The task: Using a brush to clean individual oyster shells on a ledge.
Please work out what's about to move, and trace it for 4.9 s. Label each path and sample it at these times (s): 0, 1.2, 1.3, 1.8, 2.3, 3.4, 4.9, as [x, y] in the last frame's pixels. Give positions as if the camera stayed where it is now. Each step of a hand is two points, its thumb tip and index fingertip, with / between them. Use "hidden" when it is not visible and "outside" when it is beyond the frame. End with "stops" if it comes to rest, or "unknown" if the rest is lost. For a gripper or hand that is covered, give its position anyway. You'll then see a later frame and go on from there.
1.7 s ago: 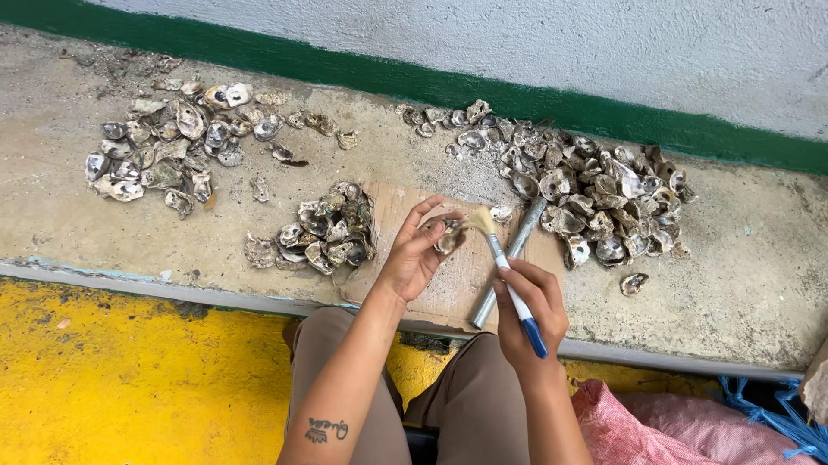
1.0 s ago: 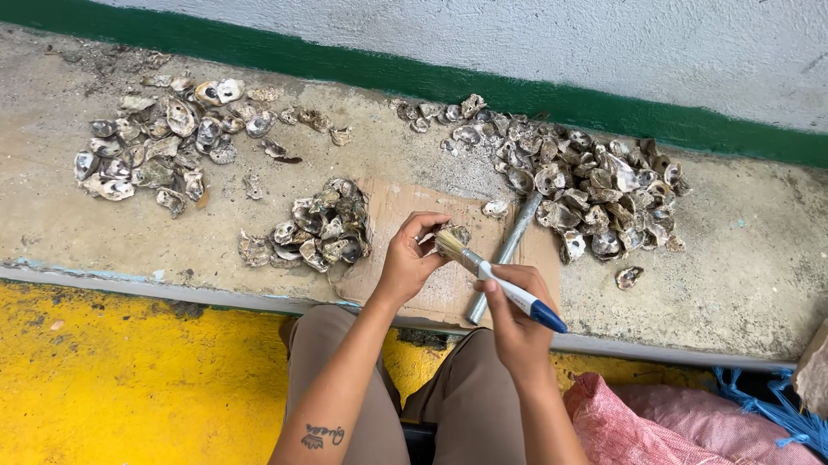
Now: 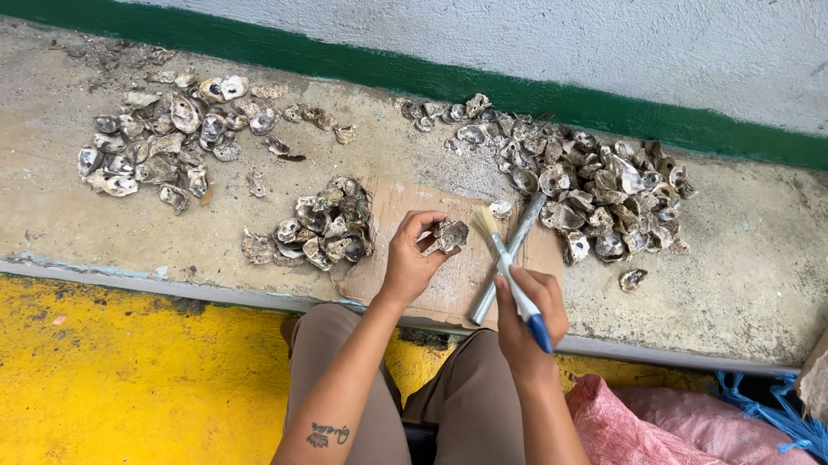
paintbrush with white and blue handle: [512, 278] [500, 287] [505, 279] [530, 276] [501, 286] [519, 286] [513, 284]
gray oyster shell: [449, 235] [444, 242] [442, 241] [446, 243] [438, 245] [443, 242] [430, 242]
left hand: [457, 248]/[446, 217] [442, 258]/[445, 226] [441, 256]/[443, 225] [440, 256]/[444, 225] [452, 259]/[448, 227] [449, 258]/[442, 225] [438, 253]/[430, 225]
right hand: [497, 278]/[513, 269] [487, 291]/[500, 281] [496, 281]/[503, 274] [526, 279]/[531, 270] [488, 289]/[500, 280] [501, 283]/[517, 276] [502, 284]/[510, 282]

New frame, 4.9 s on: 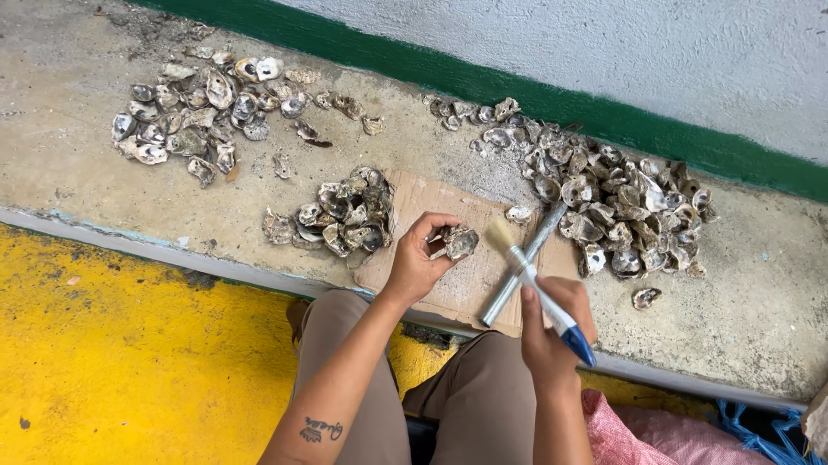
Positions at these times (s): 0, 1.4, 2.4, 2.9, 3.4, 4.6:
paintbrush with white and blue handle: [540, 289] [534, 306] [535, 296] [567, 287] [557, 290] [574, 279]
gray oyster shell: [458, 242] [481, 224] [479, 230] [475, 212] stops
left hand: [464, 253]/[460, 225] [467, 229]/[481, 220] [468, 217]/[477, 218] [454, 203]/[465, 215] [487, 234]/[484, 213] [478, 234]/[476, 225]
right hand: [528, 287]/[537, 286] [528, 313]/[531, 300] [525, 303]/[536, 284] [554, 295]/[565, 279] [551, 302]/[551, 282] [573, 283]/[569, 269]

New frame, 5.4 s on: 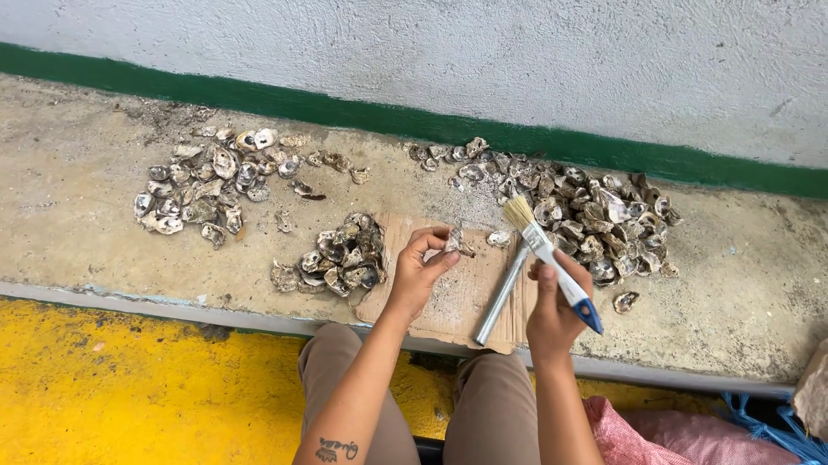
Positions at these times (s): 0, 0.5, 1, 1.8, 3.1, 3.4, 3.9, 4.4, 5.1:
paintbrush with white and blue handle: [552, 262] [484, 281] [490, 271] [485, 297] [474, 258] [507, 267] [500, 271] [507, 258] [486, 261]
gray oyster shell: [457, 243] [435, 228] [427, 226] [346, 200] hidden hidden hidden hidden hidden
small pale oyster shell: [360, 174] [360, 174] [360, 174] [360, 174] [427, 212] [447, 229] [441, 229] [436, 242] [426, 229]
left hand: [456, 253]/[448, 254] [428, 241]/[434, 241] [417, 236]/[421, 236] [354, 203]/[347, 199] [420, 216]/[424, 201] [444, 242]/[446, 216] [447, 252]/[439, 214] [439, 258]/[426, 222] [426, 239]/[436, 221]
right hand: [546, 271]/[550, 258] [474, 289]/[479, 281] [482, 276]/[487, 265] [481, 303]/[480, 295] [469, 266]/[469, 253] [499, 274]/[499, 268] [493, 280]/[492, 273] [497, 263]/[500, 256] [486, 271]/[484, 259]

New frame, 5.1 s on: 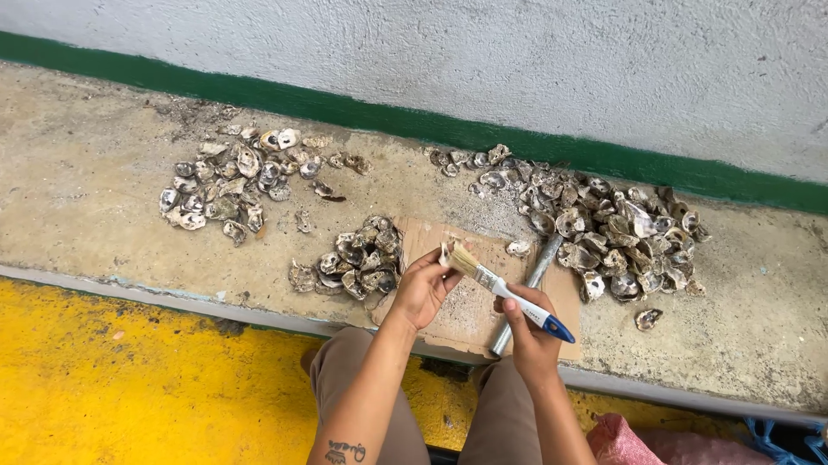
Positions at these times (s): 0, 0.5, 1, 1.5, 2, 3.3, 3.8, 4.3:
paintbrush with white and blue handle: [510, 293] [518, 288] [482, 286] [476, 292] [489, 291] [485, 290] [486, 294] [482, 308]
left hand: [447, 263]/[458, 244] [440, 246]/[460, 241] [434, 244]/[453, 233] [433, 243]/[452, 230] [436, 244]/[453, 228] [436, 241]/[456, 228] [434, 249]/[449, 235] [410, 249]/[414, 235]
right hand: [509, 304]/[508, 291] [517, 298]/[516, 285] [473, 295]/[474, 285] [471, 309]/[467, 290] [481, 305]/[481, 289] [481, 312]/[476, 284] [481, 307]/[481, 288] [475, 317]/[474, 300]

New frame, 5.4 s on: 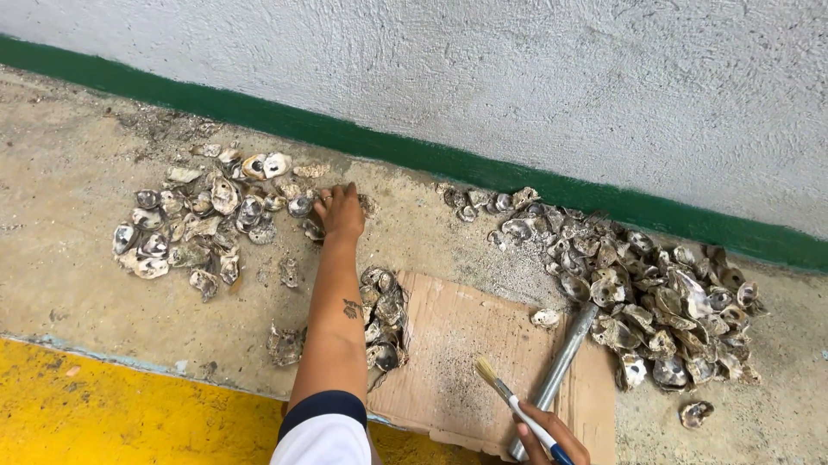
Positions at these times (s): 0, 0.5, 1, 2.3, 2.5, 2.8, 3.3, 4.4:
paintbrush with white and blue handle: [521, 413] [545, 411] [504, 408] [509, 430] [521, 447] [528, 425] [539, 422] [538, 411]
oblong brownish oyster shell: [362, 204] [417, 225] [475, 325] [463, 352] [460, 355] [466, 355] [459, 356] [469, 373]
left hand: [356, 213]/[352, 185] [414, 242]/[409, 239] [469, 336]/[465, 328] [456, 361]/[452, 351] [450, 359]/[445, 351] [454, 363]/[450, 352] [451, 361]/[446, 349] [462, 367]/[461, 358]
right hand: [521, 423]/[521, 406] [542, 421]/[540, 403] [499, 430]/[502, 399] [504, 451]/[506, 424] [513, 463]/[517, 438] [526, 445]/[525, 425] [532, 430]/[532, 418] [537, 430]/[533, 413]

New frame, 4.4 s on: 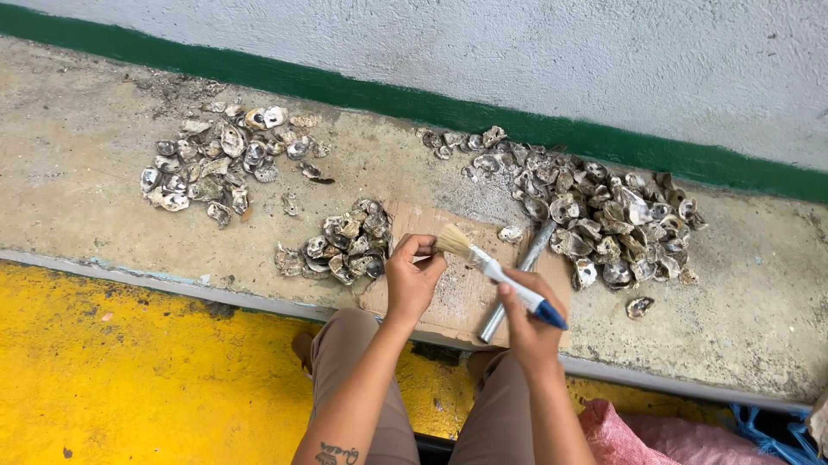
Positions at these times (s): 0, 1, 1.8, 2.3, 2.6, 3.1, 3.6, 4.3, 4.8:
paintbrush with white and blue handle: [502, 275] [545, 270] [496, 292] [489, 288] [510, 291] [519, 295] [520, 291] [493, 285] [481, 297]
oblong brownish oyster shell: [444, 242] [450, 233] [444, 220] [434, 214] [436, 217] [451, 220] [459, 231] [442, 241] [445, 257]
left hand: [444, 256]/[442, 248] [445, 252]/[441, 233] [436, 239]/[437, 221] [427, 236]/[423, 218] [430, 237]/[428, 219] [443, 237]/[436, 214] [454, 238]/[454, 211] [423, 218]/[475, 227] [429, 232]/[458, 258]
right hand: [501, 287]/[499, 280] [544, 277]/[541, 270] [491, 305]/[487, 293] [487, 304]/[485, 290] [503, 304]/[500, 295] [509, 308]/[512, 295] [512, 303]/[511, 292] [487, 296]/[486, 285] [476, 308]/[473, 297]

